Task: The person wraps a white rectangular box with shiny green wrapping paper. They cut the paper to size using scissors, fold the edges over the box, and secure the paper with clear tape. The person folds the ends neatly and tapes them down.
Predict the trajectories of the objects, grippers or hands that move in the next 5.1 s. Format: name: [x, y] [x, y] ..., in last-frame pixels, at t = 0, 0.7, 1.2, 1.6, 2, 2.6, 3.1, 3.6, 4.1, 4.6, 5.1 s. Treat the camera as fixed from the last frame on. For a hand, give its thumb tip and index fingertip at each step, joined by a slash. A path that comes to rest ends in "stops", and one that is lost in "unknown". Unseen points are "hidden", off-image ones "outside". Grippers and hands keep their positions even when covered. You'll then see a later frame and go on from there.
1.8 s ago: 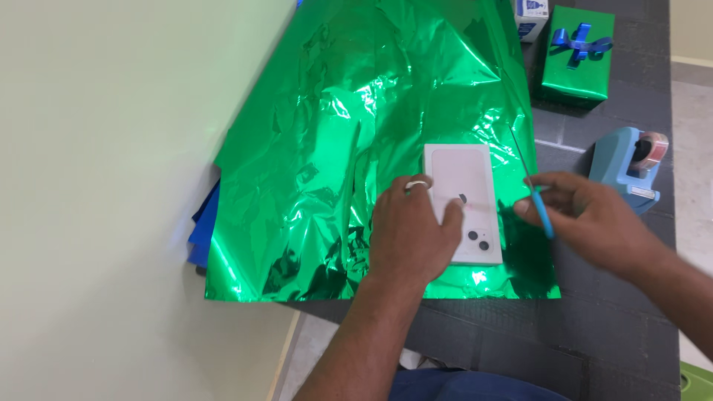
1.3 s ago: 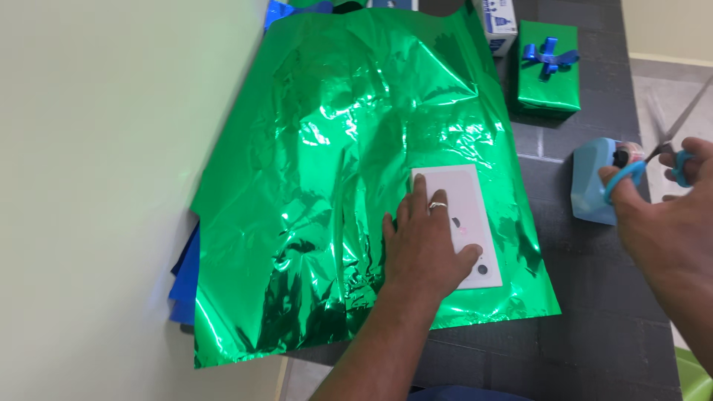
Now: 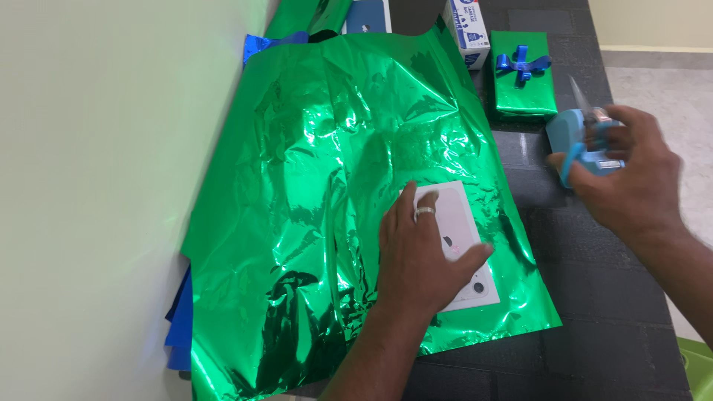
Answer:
blue-handled scissors: [590, 134] [480, 174] [517, 140] [514, 157] [520, 166] [513, 154] [494, 145] [504, 168] [513, 178] [535, 180] [529, 173]
large shiny green wrapping sheet: [351, 200] [351, 200] [351, 200] [351, 200] [351, 200] [351, 200] [367, 187] [384, 182] [395, 190] stops
white iPhone box: [449, 244] [449, 244] [449, 244] [449, 244] [449, 244] [449, 244] [446, 246] [446, 262] [444, 269] stops
left hand: [490, 251]/[428, 193] [532, 204]/[462, 182] [553, 264]/[514, 219] [543, 293]/[513, 257] [520, 288]/[501, 250] [535, 273]/[493, 225] [513, 271]/[487, 236] [508, 302]/[486, 268] [539, 237]/[519, 222] [549, 232]/[498, 217] [543, 232]/[492, 212]
right hand: [556, 168]/[607, 121] [497, 200]/[479, 177] [522, 146]/[511, 141] [519, 164]/[502, 168] [522, 171]/[508, 177] [517, 155]/[501, 163] [501, 155]/[483, 155] [517, 165]/[495, 176] [537, 177]/[505, 184] [549, 179]/[530, 187] [541, 171]/[528, 183]

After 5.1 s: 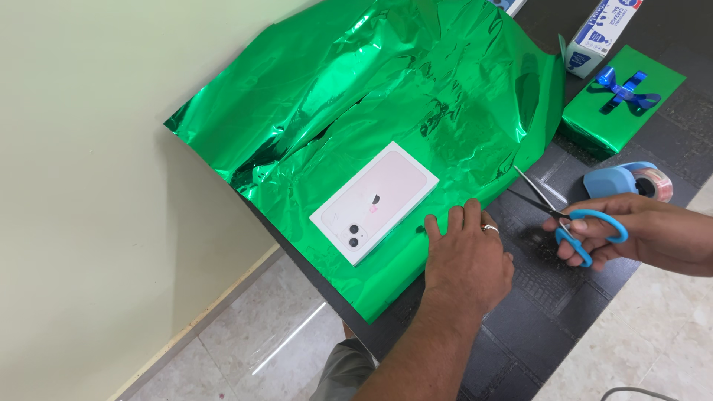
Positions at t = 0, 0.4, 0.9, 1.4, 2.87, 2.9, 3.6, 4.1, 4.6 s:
blue-handled scissors: [559, 217] [539, 199] [532, 194] [522, 195] [521, 199] [521, 199] [531, 200] [553, 145] [530, 179]
light blue tape dispenser: [626, 186] [623, 197] [630, 195] [617, 202] stops
left hand: [505, 259]/[478, 213] [507, 256]/[478, 209] [506, 252]/[478, 205] [505, 252]/[478, 203] [503, 253]/[478, 206] [503, 253]/[478, 206] [505, 249]/[476, 201] [509, 240]/[478, 193] [509, 240]/[477, 190]
right hand: [568, 219]/[555, 229] [555, 197]/[536, 209] [549, 191]/[530, 206] [537, 190]/[521, 207] [532, 202]/[518, 211] [532, 202]/[518, 211] [545, 201]/[529, 211] [581, 134]/[558, 165] [542, 171]/[528, 197]

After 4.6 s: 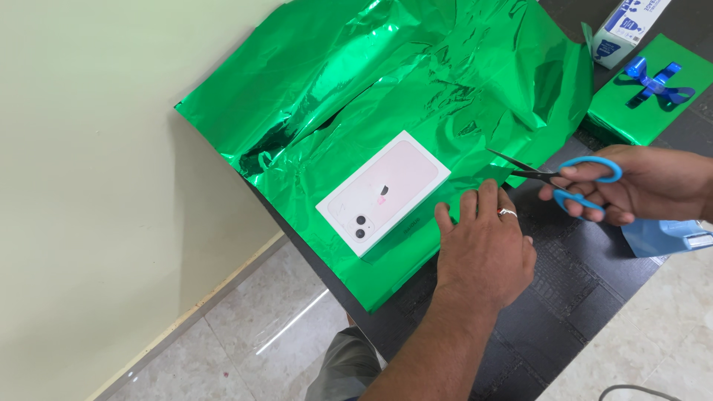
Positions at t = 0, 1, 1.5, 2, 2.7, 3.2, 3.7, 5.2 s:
blue-handled scissors: [550, 178] [521, 172] [521, 176] [520, 181] [530, 162] [498, 158] [492, 160] [479, 144]
right hand: [565, 170]/[547, 198] [531, 165]/[527, 189] [530, 176]/[528, 195] [528, 180]/[527, 198] [543, 148]/[535, 180] [507, 149]/[505, 174] [503, 160]/[499, 179] [487, 140]/[487, 158]

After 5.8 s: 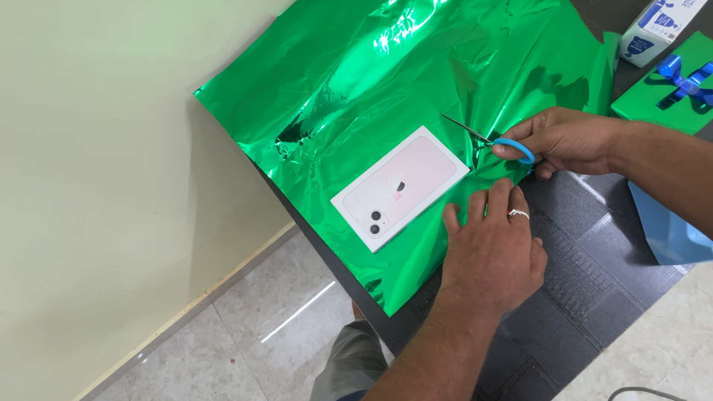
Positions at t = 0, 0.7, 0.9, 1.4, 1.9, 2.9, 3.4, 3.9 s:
blue-handled scissors: [492, 145] [486, 137] [480, 137] [476, 138] [469, 132] [457, 123] [458, 121] [451, 115]
large shiny green wrapping sheet: [414, 95] [423, 80] stops
left hand: [534, 245]/[509, 192] [526, 226]/[509, 205] [432, 178]/[419, 158] [417, 184]/[404, 166] [420, 187]/[405, 166] stops
right hand: [497, 150]/[497, 162] [493, 135]/[489, 150] [489, 136]/[486, 149] [480, 145]/[481, 151] [476, 134]/[481, 143] [464, 125]/[467, 136] [465, 128]/[464, 131] [457, 117]/[462, 126]

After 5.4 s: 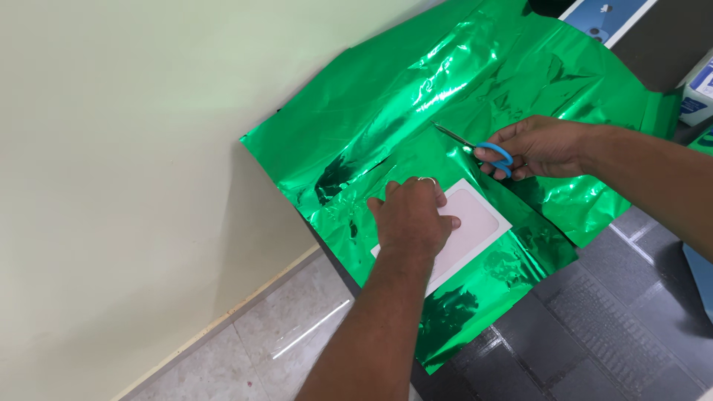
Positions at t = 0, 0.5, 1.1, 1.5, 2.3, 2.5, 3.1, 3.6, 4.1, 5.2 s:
blue-handled scissors: [476, 149] [470, 150] [491, 140] [495, 152] [479, 157] [475, 156] [474, 152] [479, 156] [474, 153] [521, 142]
white iPhone box: [441, 239] [441, 239] [441, 238] [443, 239] [428, 235] stops
left hand: [456, 227]/[440, 207] [459, 231]/[442, 212] [455, 226]/[436, 197] [455, 225]/[419, 166] [460, 231]/[423, 176] [459, 231]/[424, 175] [462, 232]/[425, 176] [461, 230]/[425, 173] [463, 231]/[427, 172] [466, 236]/[435, 171]
right hand: [482, 151]/[484, 159] [476, 152]/[478, 159] [496, 141]/[496, 157] [507, 157]/[503, 169] [493, 164]/[493, 172] [491, 161]/[491, 172] [488, 161]/[490, 171] [494, 163]/[495, 175] [491, 162]/[493, 172] [545, 150]/[538, 152]

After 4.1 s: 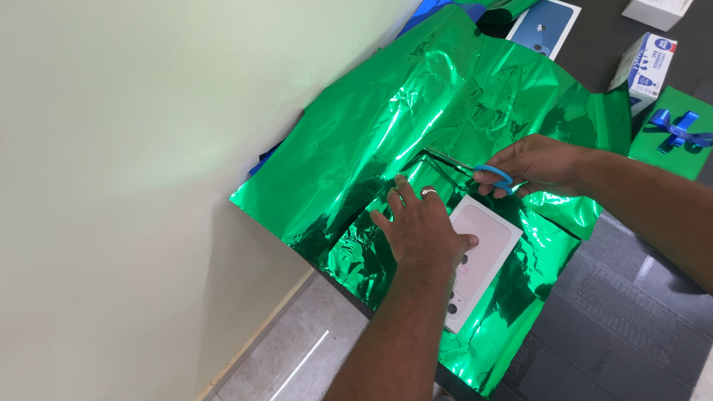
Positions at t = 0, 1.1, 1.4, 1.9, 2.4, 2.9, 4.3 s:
blue-handled scissors: [474, 170] [522, 155] [651, 238] [659, 331] [652, 313] [670, 304] hidden
large shiny green wrapping sheet: [438, 127] [438, 127] [438, 127] [438, 127] [438, 127] [439, 125] [418, 141]
white iPhone box: [470, 263] [470, 263] [470, 263] [476, 293] [509, 294] [546, 286] [552, 280]
small shiny green wrapping piece: [452, 270] [452, 270] [452, 270] [454, 286] [480, 289] [524, 298] [533, 274]
left hand: [475, 247]/[424, 194] [480, 252]/[431, 192] [489, 262]/[463, 201] [521, 295]/[512, 232] [551, 304]/[533, 238] [554, 229]/[535, 206] [456, 55]/[432, 58]
right hand: [482, 174]/[482, 184] [535, 158]/[523, 159] [638, 253]/[666, 262] [625, 345]/[668, 357] [652, 337]/[661, 336] [623, 209]/[659, 234] [558, 96]/[553, 84]

